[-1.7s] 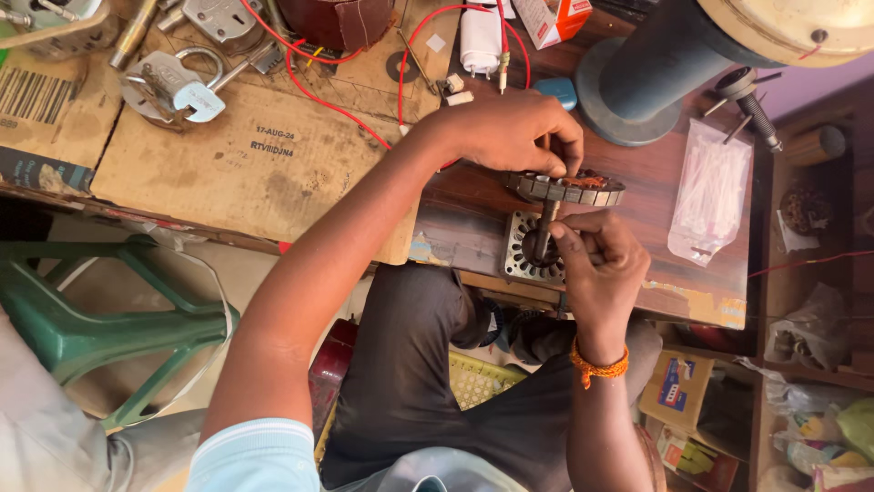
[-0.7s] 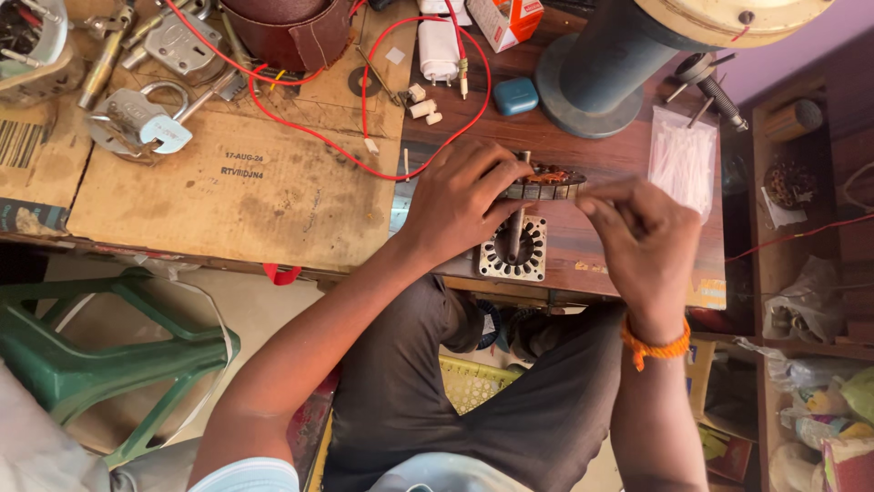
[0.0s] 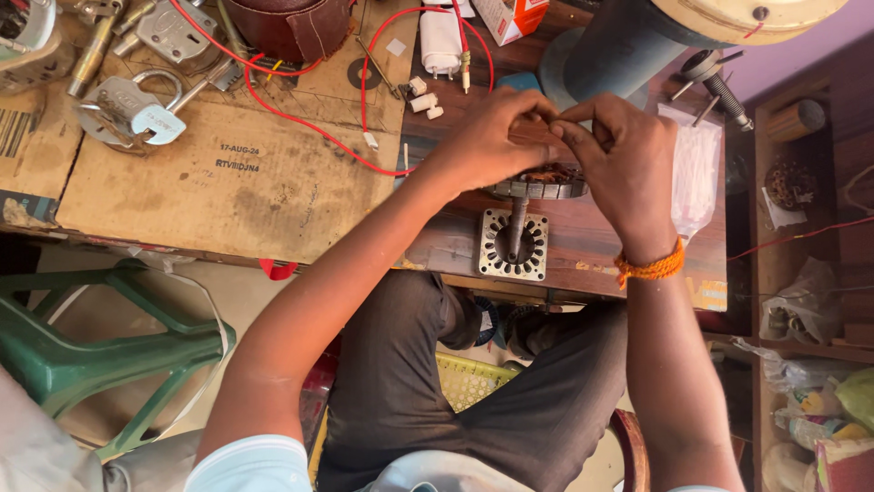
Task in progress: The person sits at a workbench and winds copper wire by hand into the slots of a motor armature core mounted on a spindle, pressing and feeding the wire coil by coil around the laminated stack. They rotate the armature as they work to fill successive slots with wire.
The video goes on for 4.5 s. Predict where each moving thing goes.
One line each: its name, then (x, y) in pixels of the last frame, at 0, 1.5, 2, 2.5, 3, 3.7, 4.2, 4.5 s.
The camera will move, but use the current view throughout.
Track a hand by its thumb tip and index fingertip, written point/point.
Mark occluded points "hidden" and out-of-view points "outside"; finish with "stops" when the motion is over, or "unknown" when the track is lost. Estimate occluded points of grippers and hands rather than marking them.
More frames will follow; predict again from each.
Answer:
thin copper winding wire: (552, 123) (553, 143) (546, 155) (506, 230) (597, 221) (549, 125) (538, 153) (515, 207)
left hand: (562, 149)/(554, 114) (537, 203)/(525, 162) (541, 160)/(550, 152) (532, 181)/(538, 162) (532, 202)/(541, 165) (545, 210)/(529, 171) (530, 156)/(537, 147) (511, 172)/(525, 168)
right hand: (560, 125)/(571, 119) (559, 142)/(566, 137) (557, 151)/(565, 144) (512, 233)/(515, 228) (607, 225)/(609, 219) (552, 126)/(565, 122) (545, 155)/(556, 149) (520, 212)/(535, 207)

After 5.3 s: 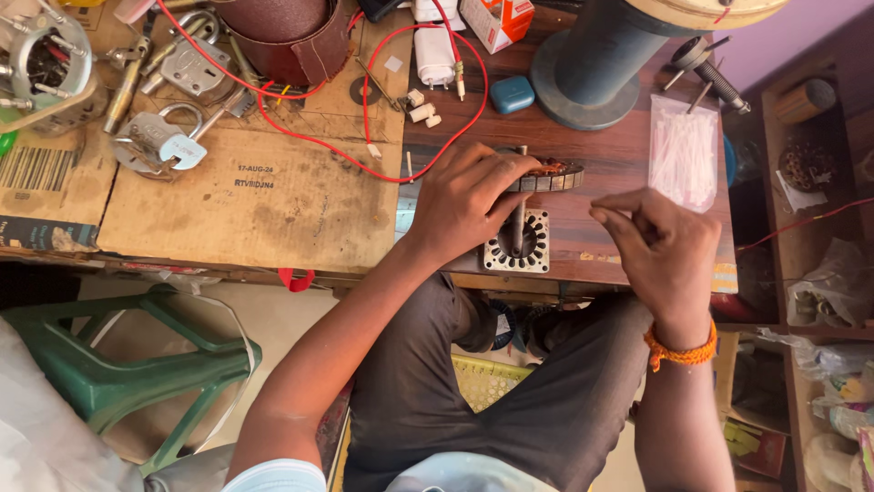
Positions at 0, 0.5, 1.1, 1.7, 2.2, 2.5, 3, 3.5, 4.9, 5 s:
thin copper winding wire: (590, 208) (545, 124) (540, 155) (527, 230) (578, 195) (554, 140) (552, 134) (507, 234) (546, 128) (548, 125)
left hand: (525, 197)/(534, 163) (539, 203)/(534, 165) (533, 161)/(540, 151) (527, 212)/(527, 159) (522, 199)/(523, 167) (528, 198)/(528, 163) (542, 159)/(552, 147) (529, 173)/(533, 159) (551, 155)/(521, 121) (556, 153)/(543, 123)
right hand: (600, 208)/(606, 200) (552, 123)/(564, 120) (552, 155)/(558, 148) (532, 233)/(544, 228) (589, 197)/(592, 189) (562, 140)/(571, 133) (561, 132)/(574, 125) (513, 238)/(517, 232) (554, 128)/(563, 119) (556, 125)/(569, 116)

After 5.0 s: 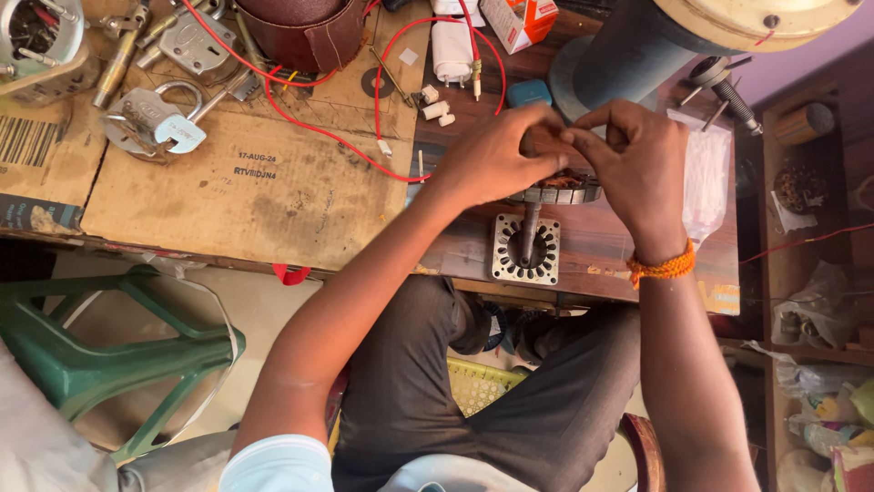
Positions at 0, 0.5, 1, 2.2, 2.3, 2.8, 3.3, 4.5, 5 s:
thin copper winding wire: (560, 133) (534, 207) (517, 237) (562, 133) (564, 137) (520, 229) (601, 214) (569, 144) (521, 234)
left hand: (567, 162)/(555, 129) (532, 178)/(543, 167) (541, 182)/(543, 165) (568, 162)/(559, 132) (562, 164)/(568, 150) (537, 175)/(546, 161) (540, 207)/(543, 171) (553, 162)/(558, 153) (548, 174)/(548, 164)
right hand: (568, 133)/(583, 125) (538, 209)/(547, 203) (527, 241)/(524, 235) (570, 136)/(579, 128) (573, 137)/(584, 128) (526, 232)/(532, 227) (612, 214)/(614, 208) (577, 143)/(591, 136) (528, 239)/(530, 229)

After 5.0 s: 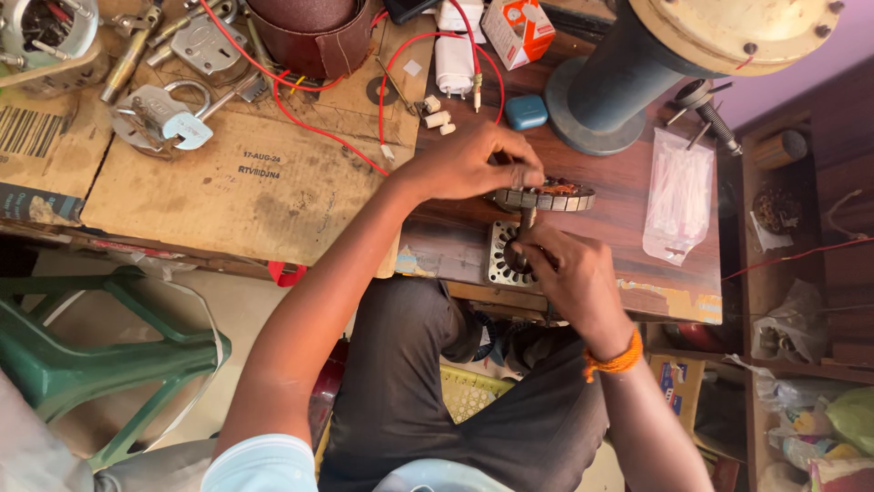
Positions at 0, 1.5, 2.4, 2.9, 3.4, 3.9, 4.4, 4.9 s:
thin copper winding wire: (515, 242) (551, 149) (516, 239) (581, 231) (568, 198) (551, 157) (538, 207) (522, 257)
left hand: (542, 184)/(541, 175) (564, 176)/(540, 157) (537, 183)/(536, 172) (536, 216)/(542, 183) (541, 216)/(539, 183) (561, 193)/(530, 189) (532, 183)/(539, 177) (540, 229)/(550, 189)
right hand: (521, 247)/(524, 237) (561, 150)/(566, 148) (522, 244)/(526, 238) (588, 233)/(594, 226) (580, 197)/(585, 189) (559, 154)/(569, 150) (546, 212)/(559, 201) (529, 260)/(531, 255)

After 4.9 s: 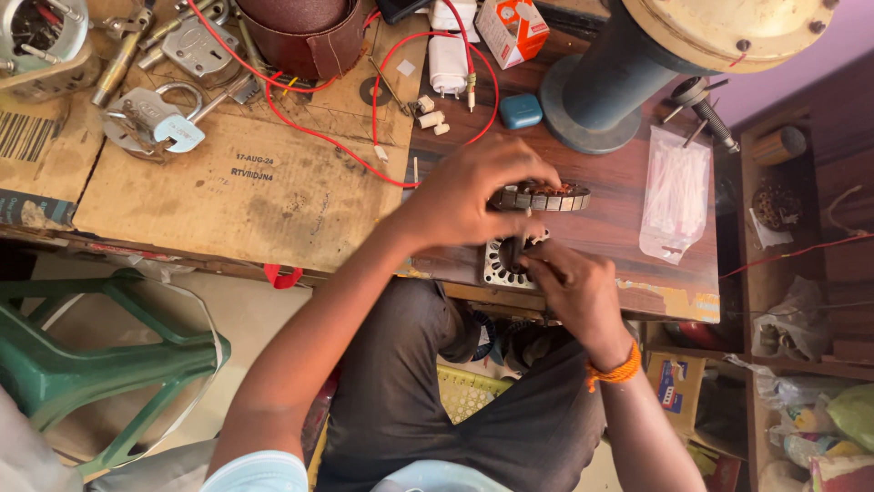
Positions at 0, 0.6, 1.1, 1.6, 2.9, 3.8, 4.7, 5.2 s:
thin copper winding wire: (519, 257) (567, 203) (557, 140) (536, 191) (576, 188) (535, 187) (519, 237) (580, 216)
left hand: (536, 229)/(545, 189) (529, 212)/(545, 182) (552, 216)/(542, 147) (528, 184)/(535, 175) (536, 213)/(534, 182) (535, 180)/(540, 172) (532, 221)/(538, 185) (530, 218)/(537, 182)
right hand: (526, 260)/(528, 255) (576, 204)/(585, 199) (563, 143)/(568, 139) (548, 194)/(559, 183) (587, 183)/(598, 186) (543, 192)/(559, 183) (528, 242)/(528, 233) (591, 217)/(593, 212)

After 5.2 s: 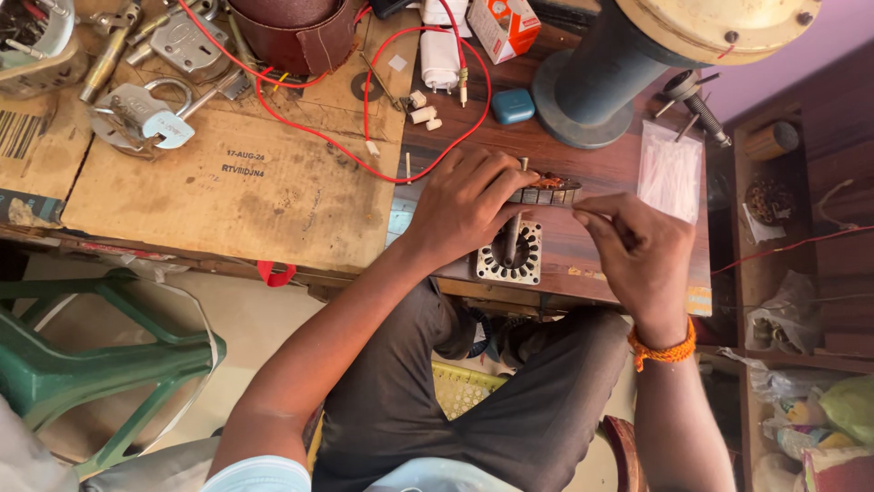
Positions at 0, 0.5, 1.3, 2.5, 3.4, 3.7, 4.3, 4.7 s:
thin copper winding wire: (574, 210) (544, 155) (509, 225) (569, 167) (523, 206) (507, 238) (574, 221) (558, 165)
left hand: (524, 213)/(530, 177) (546, 220)/(529, 180) (517, 179)/(526, 169) (530, 207)/(529, 179) (516, 181)/(529, 175) (521, 180)/(531, 168) (536, 212)/(532, 175) (534, 208)/(525, 175)
right hand: (584, 212)/(586, 207) (554, 154)/(561, 146) (513, 230)/(522, 220) (575, 164)/(583, 160) (528, 211)/(544, 200) (512, 244)/(518, 238) (584, 220)/(589, 216) (564, 162)/(577, 161)

